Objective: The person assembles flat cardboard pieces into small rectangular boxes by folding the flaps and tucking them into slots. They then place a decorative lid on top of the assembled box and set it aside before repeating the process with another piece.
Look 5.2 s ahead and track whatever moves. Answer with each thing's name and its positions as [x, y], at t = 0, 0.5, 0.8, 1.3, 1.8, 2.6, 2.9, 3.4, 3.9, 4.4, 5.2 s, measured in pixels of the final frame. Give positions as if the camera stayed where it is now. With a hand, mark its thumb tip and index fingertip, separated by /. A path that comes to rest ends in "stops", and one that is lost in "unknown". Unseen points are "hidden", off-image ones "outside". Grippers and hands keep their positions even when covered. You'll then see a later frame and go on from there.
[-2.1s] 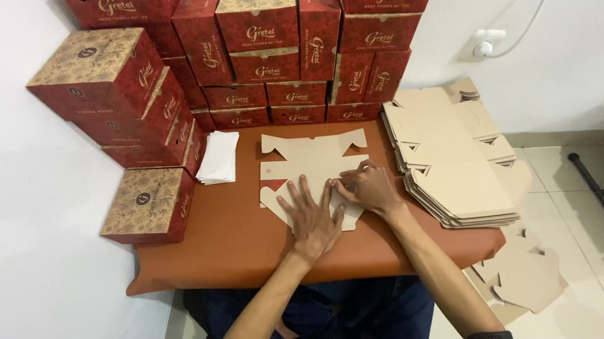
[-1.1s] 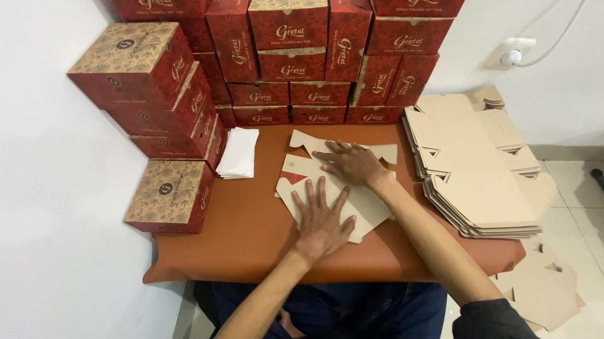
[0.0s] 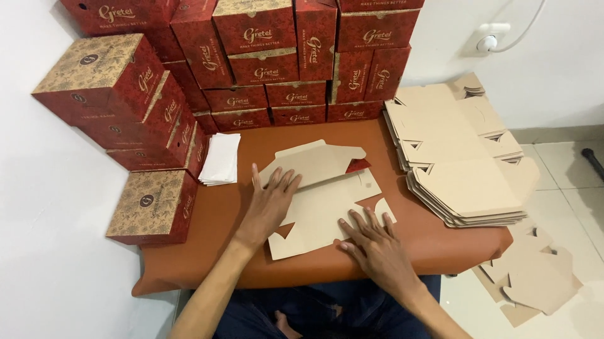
left hand: [275, 196]/[297, 176] [275, 164]/[292, 147] [272, 156]/[287, 138] [313, 240]/[310, 213] [313, 239]/[309, 213] [310, 239]/[306, 218] [279, 238]/[270, 222] [293, 260]/[260, 236] [322, 266]/[307, 235] [325, 266]/[310, 235] [288, 246]/[296, 224]
right hand: [342, 247]/[341, 222] [335, 253]/[335, 227] [335, 252]/[336, 227] [337, 254]/[339, 230] [362, 253]/[382, 224] [340, 255]/[333, 242] [340, 254]/[334, 241] [340, 256]/[334, 241] [339, 257]/[333, 241] [338, 257]/[332, 241] [370, 242]/[358, 215]

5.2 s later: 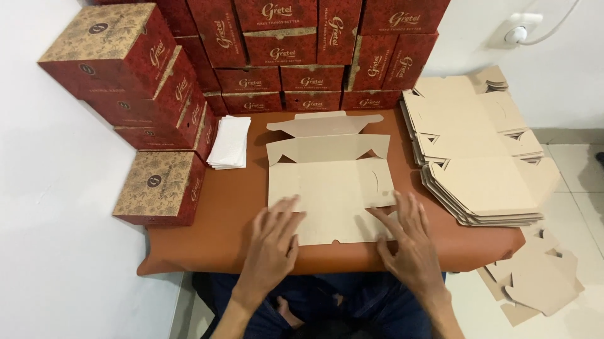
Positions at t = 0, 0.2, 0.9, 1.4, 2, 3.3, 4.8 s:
red and tan foldable cardboard box: [330, 182] [330, 182] [327, 183] [330, 180] [330, 179] [330, 189] [319, 188]
left hand: [297, 235]/[306, 213] [329, 273]/[325, 209] [319, 232]/[314, 228] [324, 207]/[326, 178] [327, 210]/[326, 181] [325, 240]/[324, 213] [327, 241]/[325, 213]
right hand: [381, 235]/[371, 208] [344, 254]/[343, 193] [351, 228]/[364, 224] [344, 201]/[339, 177] [331, 210]/[340, 178] [359, 250]/[351, 237] [330, 211]/[334, 180]

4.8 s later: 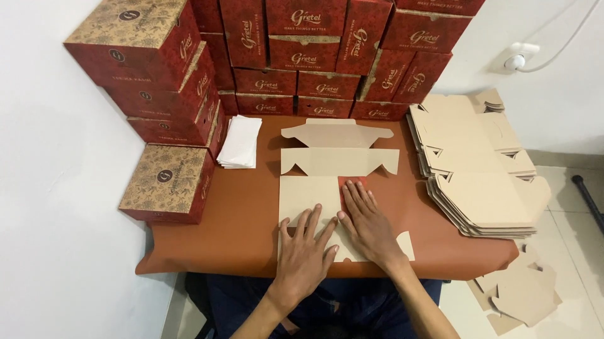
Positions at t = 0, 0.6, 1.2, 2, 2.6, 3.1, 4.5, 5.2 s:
red and tan foldable cardboard box: [330, 193] [333, 193] [338, 193] [337, 193] [339, 191] [334, 200] [360, 168] [344, 158]
left hand: [337, 246]/[336, 218] [297, 183]/[294, 174] [317, 211]/[318, 184] [325, 219]/[325, 196] [334, 221]/[315, 190] [300, 222]/[298, 204] [319, 154]/[320, 121] [265, 215]/[300, 208]
right hand: [340, 216]/[344, 186] [332, 213]/[342, 188] [336, 214]/[342, 188] [346, 214]/[341, 190] [344, 212]/[342, 189] [394, 168]/[398, 152] [430, 217]/[433, 198] [345, 182]/[345, 161]

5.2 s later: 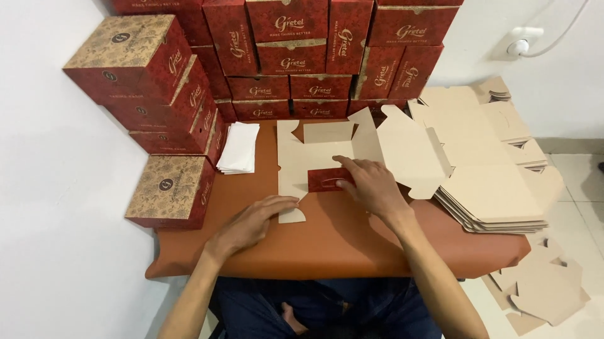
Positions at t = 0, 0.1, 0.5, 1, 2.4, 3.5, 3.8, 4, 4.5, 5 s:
left hand: [262, 219]/[296, 210] [269, 220]/[297, 210] [299, 188]/[305, 183] [323, 177]/[329, 170] [329, 186]/[334, 168] [326, 186]/[331, 162] [326, 186]/[330, 160] [325, 188]/[331, 161] [326, 187]/[330, 161] [321, 186]/[330, 162]
right hand: [340, 182]/[339, 161] [340, 177]/[338, 170] [341, 176]/[335, 175] [340, 176]/[335, 175] [383, 195]/[381, 189] [366, 175]/[366, 171] [366, 178]/[366, 172] [356, 175]/[358, 168] [344, 179]/[342, 177] [339, 181]/[343, 177]

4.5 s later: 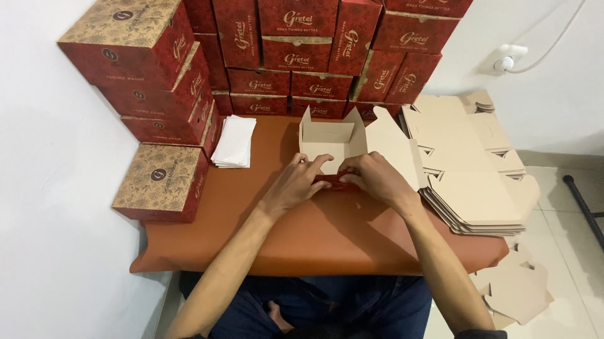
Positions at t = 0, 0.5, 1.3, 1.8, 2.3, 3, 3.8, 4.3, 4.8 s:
red and tan foldable cardboard box: [338, 154] [337, 154] [336, 152] [331, 163] [336, 180] [329, 176] [336, 162] stops
left hand: [324, 187]/[331, 160] [319, 185]/[331, 161] [327, 188]/[333, 176] [292, 187]/[300, 169] [333, 236]/[340, 220] [322, 206]/[321, 208] [331, 189]/[330, 190] [349, 197]/[342, 170] [320, 197]/[323, 192]
right hand: [344, 180]/[342, 177] [339, 181]/[343, 177] [343, 178]/[343, 177] [340, 195]/[339, 185] [367, 199]/[367, 195] [363, 146]/[353, 143] [365, 183]/[375, 186] [359, 183]/[360, 175] [355, 185]/[356, 178]

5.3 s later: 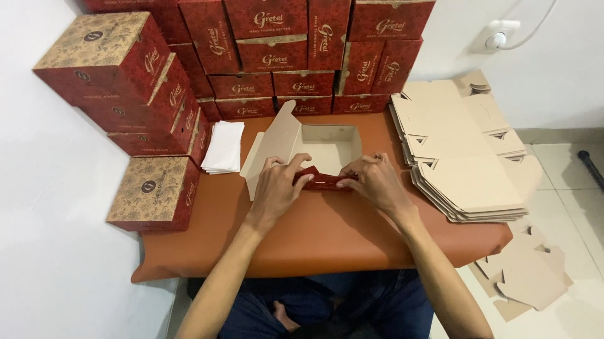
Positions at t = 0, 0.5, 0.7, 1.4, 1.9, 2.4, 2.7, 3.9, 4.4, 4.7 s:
red and tan foldable cardboard box: [321, 157] [321, 156] [323, 156] [322, 168] [326, 179] stops
left hand: [308, 177]/[309, 164] [311, 181]/[314, 178] [314, 185]/[312, 180] [324, 196]/[323, 201] [295, 200]/[301, 202] [264, 157]/[268, 140] [258, 142]/[254, 142] [292, 183]/[291, 150] [290, 194]/[293, 160] [299, 206]/[294, 160]
right hand: [342, 182]/[342, 176] [342, 182]/[343, 176] [341, 183]/[343, 175] [350, 164]/[349, 152] [357, 168]/[357, 165] [358, 161]/[368, 145] [362, 134]/[371, 121] [357, 175]/[360, 143] [359, 190]/[356, 155] [350, 201]/[355, 155]

